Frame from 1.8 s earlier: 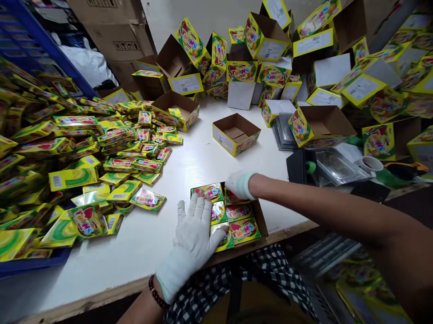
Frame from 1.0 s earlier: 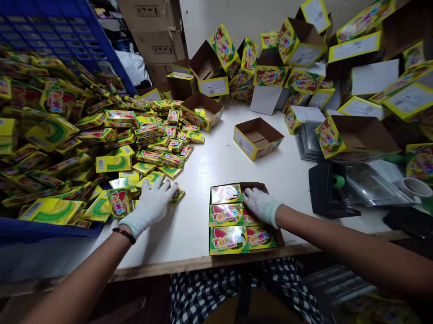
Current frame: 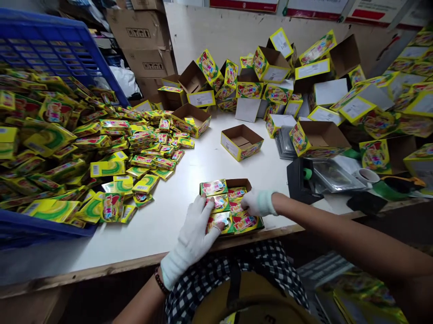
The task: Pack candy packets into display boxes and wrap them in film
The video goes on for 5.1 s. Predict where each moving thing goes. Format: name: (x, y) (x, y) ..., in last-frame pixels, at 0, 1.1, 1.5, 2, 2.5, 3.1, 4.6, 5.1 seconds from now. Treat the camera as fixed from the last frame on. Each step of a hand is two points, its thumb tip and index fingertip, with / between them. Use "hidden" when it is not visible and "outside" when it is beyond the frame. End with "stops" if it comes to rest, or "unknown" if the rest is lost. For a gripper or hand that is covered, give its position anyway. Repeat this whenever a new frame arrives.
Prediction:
yellow-green candy packet: (145, 184) (215, 181) (246, 194) (240, 204) (237, 204) (240, 198) hidden hidden
yellow-green candy packet: (112, 207) (112, 207) (112, 207) (107, 244) (106, 248) (212, 161) (237, 197) (237, 194)
yellow-green candy packet: (123, 184) (123, 184) (123, 184) (123, 184) (123, 184) (123, 184) (120, 199) (195, 186)
left hand: (219, 223)/(215, 201) (200, 184)/(209, 181) (166, 197)/(157, 185) (105, 230)/(105, 223) (107, 233)/(111, 229) (203, 172)/(198, 173) (146, 186)/(128, 181) (184, 192)/(191, 188)
right hand: (251, 214)/(248, 212) (220, 182)/(219, 184) (248, 197)/(243, 192) (243, 205)/(238, 202) (240, 205)/(237, 200) (222, 167)/(222, 146) (242, 204)/(233, 200) (219, 187)/(208, 179)

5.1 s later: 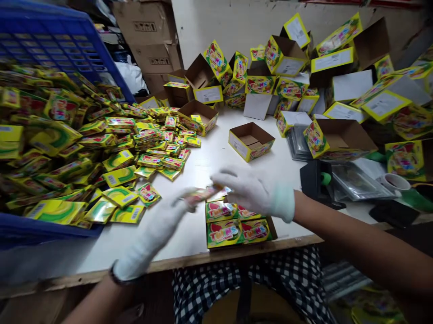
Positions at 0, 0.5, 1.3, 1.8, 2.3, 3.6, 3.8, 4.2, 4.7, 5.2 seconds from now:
yellow-green candy packet: (206, 193) (254, 226) (256, 229) stops
yellow-green candy packet: (148, 193) (164, 190) (196, 181) (240, 184) (252, 182) (242, 190) (242, 198) (240, 194) (239, 214) (234, 209)
right hand: (232, 193)/(220, 184) (263, 222)/(258, 217) (256, 217)/(244, 209) (245, 190)/(247, 188) (251, 192)/(249, 178) (249, 192)/(239, 174) (248, 194)/(244, 176) (249, 199)/(247, 189) (257, 215)/(247, 213) (249, 221)/(239, 209)

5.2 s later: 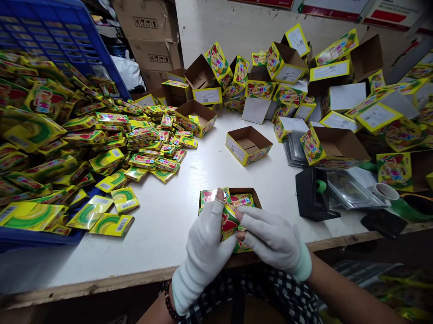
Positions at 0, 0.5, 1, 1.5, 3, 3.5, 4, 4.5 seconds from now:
yellow candy display box: (231, 216) (231, 216) (231, 216) (231, 216) (234, 223) (233, 229) (234, 230) (233, 226)
yellow-green candy packet: (229, 221) (233, 219) (229, 219) (235, 218) (241, 216) (244, 219) stops
yellow-green candy packet: (112, 225) (112, 225) (112, 225) (112, 225) (112, 225) (118, 229) (207, 200) (249, 193)
left hand: (232, 226)/(221, 190) (228, 219)/(233, 224) (226, 220)/(229, 217) (233, 206)/(235, 209) (214, 219)/(215, 202) (135, 227)/(115, 215) (209, 219)/(205, 188) (224, 195)/(223, 188)
right hand: (244, 234)/(234, 221) (247, 227)/(239, 206) (240, 223)/(235, 202) (245, 213)/(234, 205) (240, 211)/(239, 211) (239, 217)/(234, 210) (223, 198)/(211, 197) (245, 186)/(238, 182)

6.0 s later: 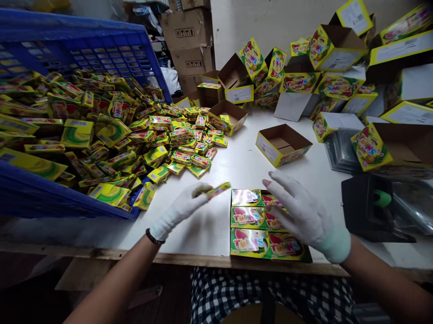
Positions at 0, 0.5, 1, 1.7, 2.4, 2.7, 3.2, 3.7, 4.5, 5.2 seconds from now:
yellow candy display box: (267, 226) (264, 224) (264, 222) (272, 227) (260, 222) (258, 221) (272, 230) (262, 228) (263, 224) (259, 214)
yellow-green candy packet: (217, 190) (285, 238) (281, 241) (281, 241) (281, 241) (281, 241) (281, 241) (281, 241) (281, 241) hidden
yellow-green candy packet: (145, 195) (171, 186) (195, 177) (255, 205) (271, 217) (273, 218) (273, 218) (273, 218) (273, 218) hidden
yellow-green candy packet: hidden hidden hidden (214, 160) (204, 159) (199, 155) (296, 195) (272, 197) (277, 197) hidden
right hand: (269, 207)/(257, 190) (291, 226)/(286, 227) (289, 234)/(279, 215) (285, 237)/(288, 205) (276, 210)/(272, 206) (272, 213)/(269, 200) (294, 185)/(279, 179) (271, 197)/(263, 190) (286, 190)/(279, 190) (298, 181)/(291, 174)

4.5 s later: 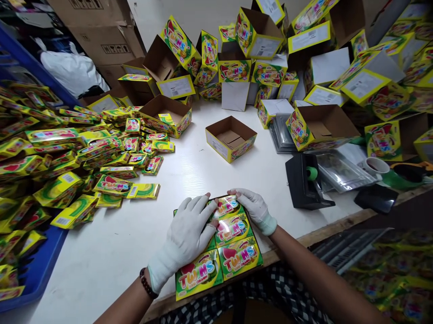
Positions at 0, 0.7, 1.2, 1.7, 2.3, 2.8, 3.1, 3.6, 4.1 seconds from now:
yellow candy display box: (216, 244) (213, 230) (211, 218) (212, 218) (212, 223) (211, 226) (211, 235) (209, 257) (209, 257)
clear plastic film sheet: hidden hidden (347, 162) (347, 162) (346, 165) (340, 164) (349, 146) (209, 203) (214, 183)
left hand: (217, 221)/(220, 204) (227, 228)/(229, 204) (226, 230)/(226, 204) (225, 229)/(227, 204) (229, 230)/(228, 204) (231, 231)/(228, 205) (226, 226)/(225, 201) (173, 200)/(166, 193) (190, 244)/(207, 190)
right hand: (235, 195)/(230, 195) (245, 181)/(240, 174) (334, 159)/(334, 161) (337, 162)/(337, 160) (344, 164)/(348, 159) (335, 166)/(339, 162) (379, 130)/(376, 130) (260, 145)/(252, 160) (193, 222)/(198, 218)

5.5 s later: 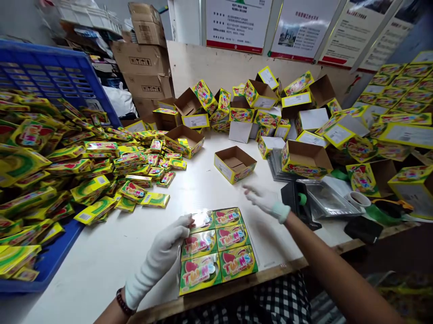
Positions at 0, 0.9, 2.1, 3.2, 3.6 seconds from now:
yellow candy display box: (216, 249) (219, 247) (224, 246) (221, 244) (220, 239)
clear plastic film sheet: (215, 248) (217, 251) (219, 247) (217, 248) (219, 237)
left hand: (183, 234)/(188, 240) (210, 218)/(214, 216) (248, 228)/(246, 214) (246, 228)/(249, 212) (211, 281)/(235, 268)
right hand: (248, 193)/(243, 188) (234, 207)/(229, 208) (320, 225)/(318, 227) (247, 232)/(250, 237) (304, 212)/(301, 211)

